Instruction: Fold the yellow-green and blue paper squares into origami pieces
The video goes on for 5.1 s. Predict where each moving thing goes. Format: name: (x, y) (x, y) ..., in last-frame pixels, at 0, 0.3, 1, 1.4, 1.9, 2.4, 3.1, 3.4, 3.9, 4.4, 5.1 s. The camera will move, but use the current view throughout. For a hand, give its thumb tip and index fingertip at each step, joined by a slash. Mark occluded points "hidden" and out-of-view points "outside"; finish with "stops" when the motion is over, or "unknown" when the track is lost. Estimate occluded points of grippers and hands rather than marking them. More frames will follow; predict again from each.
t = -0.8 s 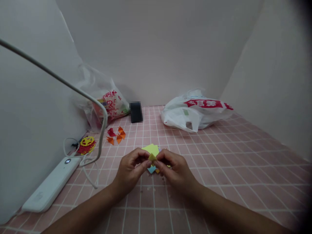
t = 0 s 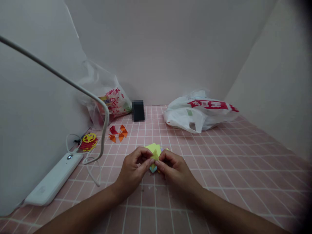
yellow-green folded origami paper: (155, 157) (155, 157) (155, 159) (154, 161) (154, 163) (155, 164) (157, 170) (157, 165) (155, 164) (153, 161) (154, 158)
left hand: (153, 159)/(151, 157) (153, 159)/(151, 157) (153, 159)/(151, 161) (153, 159)/(150, 161) (153, 160)/(150, 164) (154, 163)/(150, 166) (161, 166)/(157, 169) (159, 164)/(156, 170) (153, 160)/(151, 170) (158, 164)/(153, 167) (156, 160)/(153, 163)

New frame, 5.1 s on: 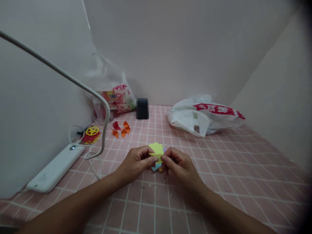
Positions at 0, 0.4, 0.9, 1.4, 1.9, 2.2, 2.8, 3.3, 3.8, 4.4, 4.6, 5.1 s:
left hand: (160, 159)/(156, 161) (156, 156)/(155, 153) (156, 156)/(154, 158) (157, 158)/(153, 160) (159, 159)/(155, 155) (160, 163)/(157, 167) (162, 161)/(157, 164) (155, 153)/(151, 167) (161, 154)/(161, 163) (155, 149)/(150, 162) (155, 149)/(149, 161) (157, 151)/(154, 161)
right hand: (160, 156)/(164, 164) (161, 156)/(164, 163) (160, 157)/(162, 165) (160, 158)/(163, 167) (160, 159)/(163, 167) (159, 159)/(164, 168) (160, 156)/(163, 164) (156, 159)/(160, 165) (158, 155)/(161, 161) (154, 162)/(157, 168) (153, 163)/(156, 170) (159, 157)/(159, 164)

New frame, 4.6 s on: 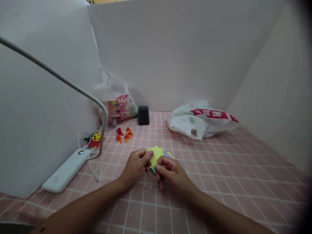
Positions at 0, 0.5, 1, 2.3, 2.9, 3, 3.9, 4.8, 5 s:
left hand: (155, 151)/(150, 163) (157, 153)/(155, 163) (158, 157)/(155, 159) (159, 161)/(155, 161) (159, 161)/(156, 161) (157, 161)/(156, 160) (158, 161)/(155, 159) (156, 160)/(155, 162) (156, 160)/(156, 164)
right hand: (154, 164)/(157, 171) (159, 158)/(159, 165) (158, 162)/(161, 164) (159, 161)/(162, 162) (160, 162)/(162, 163) (161, 162)/(162, 163) (160, 159)/(162, 163) (159, 161)/(160, 164) (159, 162)/(160, 166)

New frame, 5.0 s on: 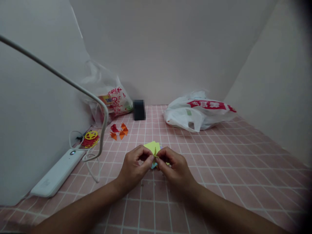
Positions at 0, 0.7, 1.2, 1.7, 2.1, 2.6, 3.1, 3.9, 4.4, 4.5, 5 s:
right hand: (156, 158)/(157, 162) (158, 156)/(156, 160) (156, 156)/(158, 160) (157, 156)/(154, 160) (154, 158)/(156, 156) (157, 153)/(159, 157) (157, 153)/(158, 155) (158, 154)/(160, 156) (159, 156)/(161, 159) (159, 156)/(160, 160) (157, 158)/(160, 163)

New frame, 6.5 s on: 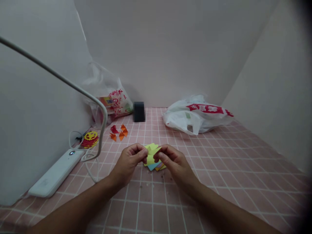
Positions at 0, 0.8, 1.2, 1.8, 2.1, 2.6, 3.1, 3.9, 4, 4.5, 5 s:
left hand: (149, 150)/(146, 156) (154, 155)/(151, 159) (155, 160)/(152, 160) (153, 161)/(152, 160) (154, 160)/(153, 159) (151, 159)/(152, 161) (151, 156)/(151, 157) (152, 158)/(150, 159) (152, 157)/(150, 159) (152, 157)/(152, 161) (153, 159)/(152, 161)
right hand: (158, 153)/(156, 155) (156, 157)/(155, 160) (156, 159)/(157, 164) (154, 161)/(156, 161) (154, 161)/(157, 162) (157, 161)/(156, 165) (159, 161)/(156, 167) (157, 160)/(155, 162) (157, 160)/(154, 162) (156, 159)/(156, 163) (156, 160)/(156, 164)

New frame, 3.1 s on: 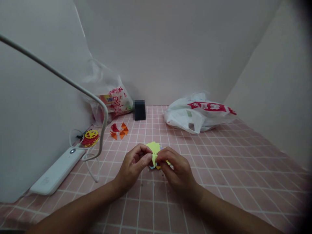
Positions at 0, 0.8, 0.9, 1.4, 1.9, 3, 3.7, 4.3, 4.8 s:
right hand: (160, 160)/(157, 166) (158, 158)/(156, 161) (158, 158)/(155, 161) (157, 157)/(157, 161) (157, 159)/(157, 162) (156, 157)/(158, 162) (157, 156)/(155, 160) (157, 157)/(157, 161) (156, 157)/(157, 155)

